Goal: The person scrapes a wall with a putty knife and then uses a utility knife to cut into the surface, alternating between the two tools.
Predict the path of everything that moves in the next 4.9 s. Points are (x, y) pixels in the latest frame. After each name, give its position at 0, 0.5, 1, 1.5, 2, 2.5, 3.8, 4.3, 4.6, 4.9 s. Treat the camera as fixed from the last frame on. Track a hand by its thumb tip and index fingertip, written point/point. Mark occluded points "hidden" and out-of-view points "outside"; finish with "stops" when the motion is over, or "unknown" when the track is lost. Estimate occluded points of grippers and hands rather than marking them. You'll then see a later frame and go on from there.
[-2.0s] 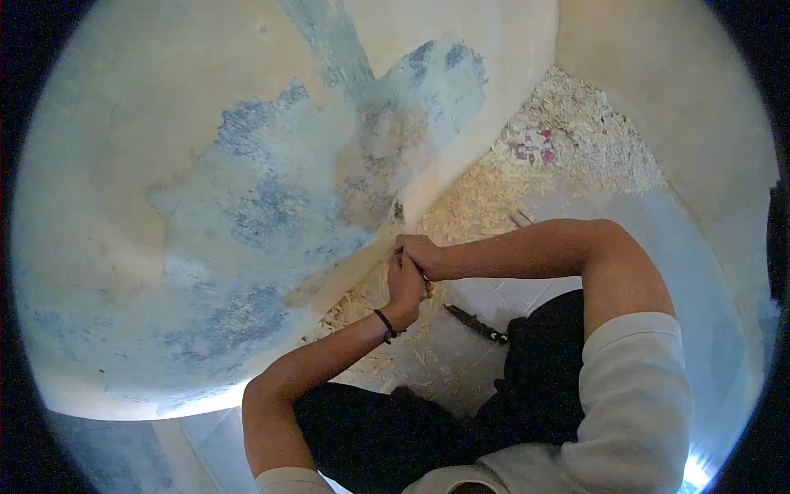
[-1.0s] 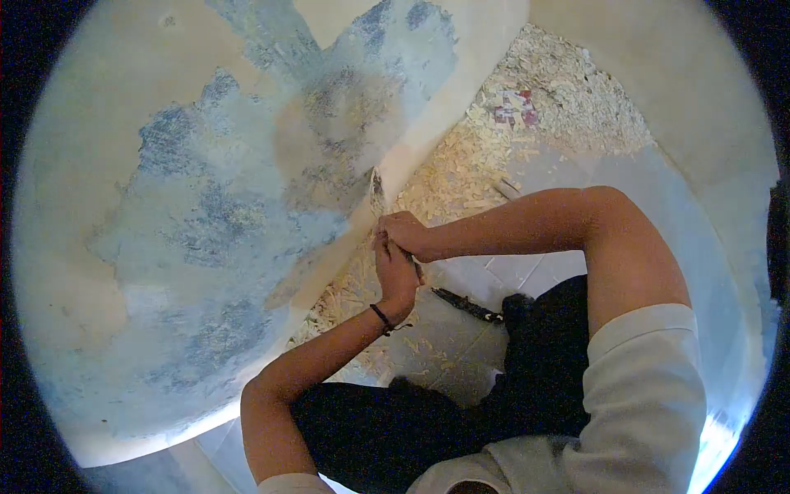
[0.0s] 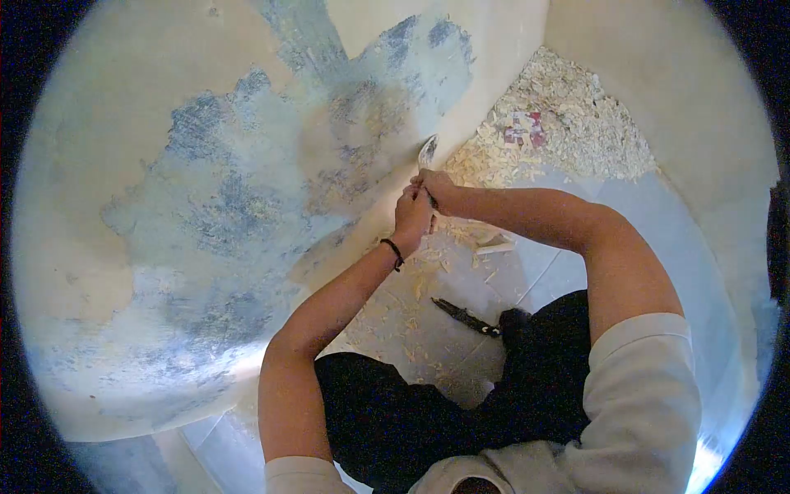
putty knife with pale handle: (425, 168) (386, 213) (416, 184) (380, 221) (416, 188) (384, 222) (414, 177) (438, 173) (432, 193) (439, 195)
left hand: (423, 184)/(429, 195) (395, 238)/(402, 241) (420, 202)/(425, 207) (398, 248)/(396, 241) (424, 202)/(424, 202) (392, 246)/(396, 245) (423, 200)/(425, 205) (444, 187)/(449, 198) (438, 225)/(427, 226) (445, 238)/(432, 238)
right hand: (412, 175)/(406, 183) (379, 243)/(375, 241) (403, 196)/(398, 203) (375, 251)/(372, 255) (404, 203)/(399, 213) (377, 238)/(375, 250) (404, 199)/(404, 201) (424, 198)/(425, 199) (422, 224)/(422, 217) (442, 233)/(433, 220)

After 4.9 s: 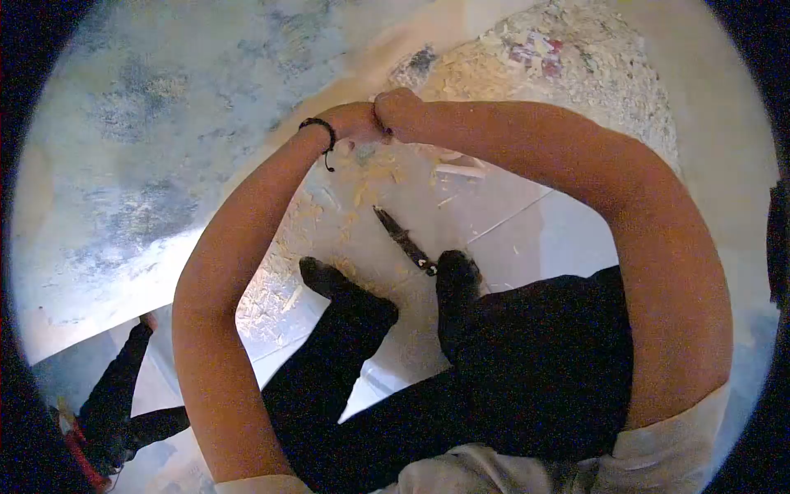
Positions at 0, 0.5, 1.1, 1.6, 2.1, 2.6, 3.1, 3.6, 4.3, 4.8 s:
putty knife with pale handle: (400, 89) (363, 115) (362, 129) (334, 123) (350, 119) (351, 115) (359, 124) (370, 111) (339, 121) (344, 124)
black utility knife: (405, 241) (405, 241) (405, 241) (405, 241) (405, 241) (405, 241) (403, 215) (290, 126) (276, 117) (282, 115)
left hand: (394, 141)/(381, 138) (371, 215)/(353, 193) (369, 175)/(351, 156) (318, 153)/(330, 170) (346, 156)/(366, 170) (386, 219)/(371, 232) (413, 231)/(391, 228) (311, 137)/(307, 142) (289, 128)/(273, 122) (288, 128)/(267, 121)
right hand: (394, 135)/(387, 117) (329, 142)/(327, 144) (341, 134)/(340, 138) (327, 123)/(329, 132) (349, 116)/(352, 131) (345, 109)/(344, 125) (341, 123)/(343, 128) (353, 112)/(355, 121) (336, 117)/(340, 141) (336, 123)/(342, 139)

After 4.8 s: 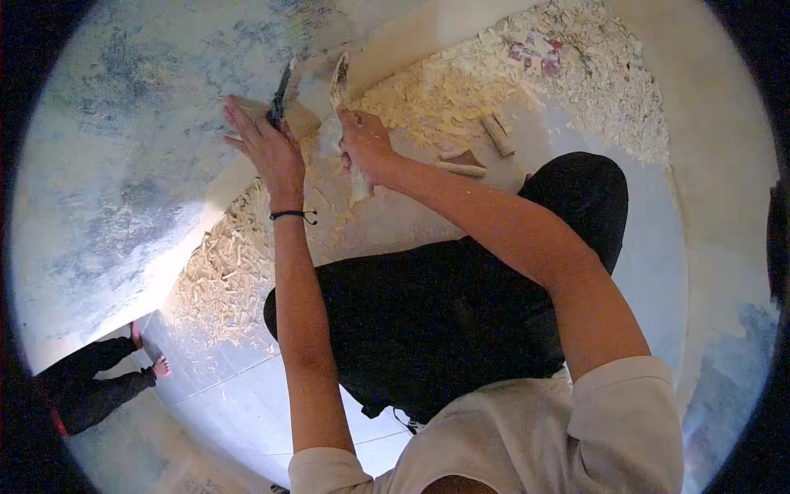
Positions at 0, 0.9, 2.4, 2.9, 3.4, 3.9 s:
putty knife with pale handle: (343, 114) (340, 117) (349, 113) (356, 109) (346, 116) (390, 76)
black utility knife: (280, 99) (276, 102) (273, 104) (266, 112) (272, 107) hidden
right hand: (335, 113)/(341, 130) (333, 116)/(337, 127) (342, 105)/(340, 121) (348, 106)/(351, 123) (337, 107)/(342, 124) (371, 77)/(372, 88)

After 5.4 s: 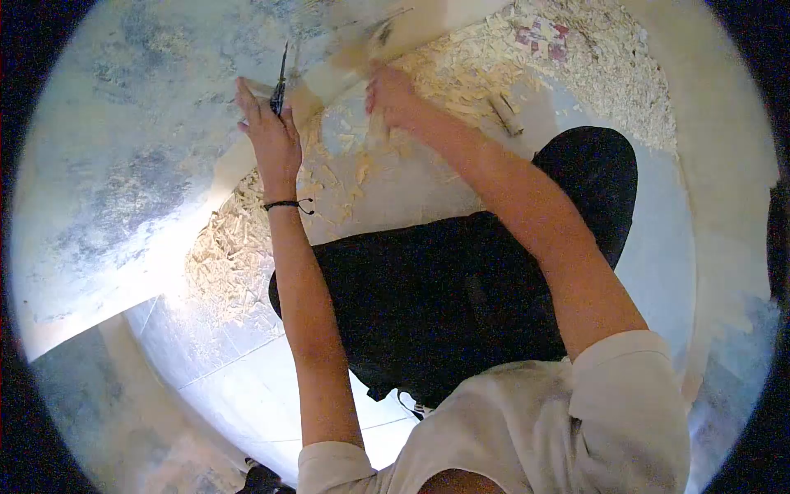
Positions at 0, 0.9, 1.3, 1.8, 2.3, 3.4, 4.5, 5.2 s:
putty knife with pale handle: (377, 72) (445, 26) (345, 82) (345, 82) (369, 55) (400, 43) (366, 65) (375, 58)
right hand: (373, 60)/(373, 75) (424, 26)/(414, 26) (326, 86)/(332, 96) (337, 74)/(335, 90) (361, 49)/(359, 66) (396, 32)/(391, 38) (364, 56)/(365, 71) (368, 47)/(363, 61)

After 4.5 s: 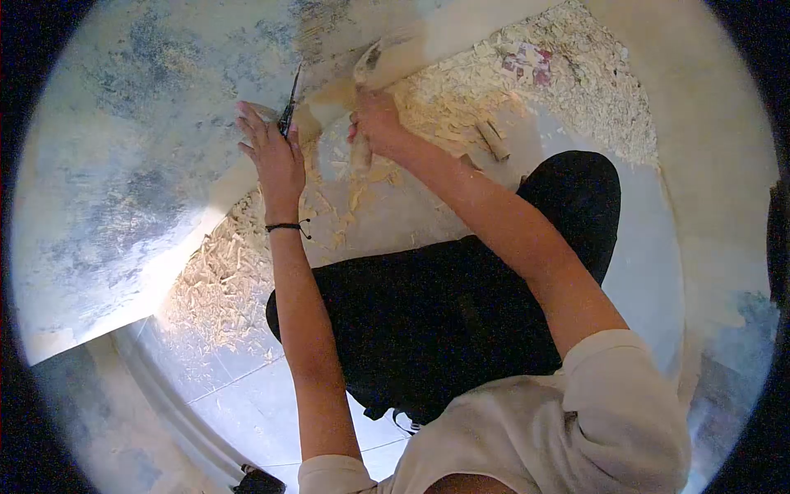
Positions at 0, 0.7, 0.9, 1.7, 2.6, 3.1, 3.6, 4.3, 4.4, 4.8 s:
putty knife with pale handle: (362, 94) (370, 87) (355, 94) (367, 89) (414, 62) (366, 89) (406, 65) (394, 71) (394, 68) (424, 58)
right hand: (360, 85)/(360, 100) (364, 77)/(358, 90) (349, 88)/(344, 101) (364, 78)/(361, 94) (392, 66)/(385, 77) (360, 79)/(359, 94) (392, 64)/(392, 66) (386, 55)/(387, 72) (389, 51)/(389, 67) (419, 43)/(418, 57)

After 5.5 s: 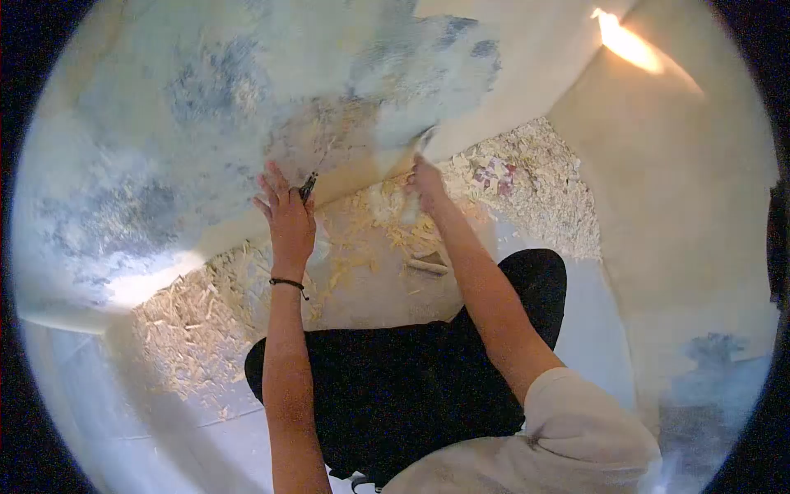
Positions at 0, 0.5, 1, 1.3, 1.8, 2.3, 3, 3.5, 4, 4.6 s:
putty knife with pale handle: (416, 163) (432, 156) (402, 164) (409, 162) (413, 157) (366, 180) (372, 177) (395, 168) (417, 169) (415, 168)
right hand: (412, 153)/(408, 166) (427, 145)/(417, 155) (404, 155)/(393, 168) (408, 154)/(399, 165) (414, 152)/(404, 164) (361, 176)/(356, 186) (372, 168)/(366, 181) (396, 154)/(391, 169) (412, 156)/(404, 168) (411, 163)/(401, 174)

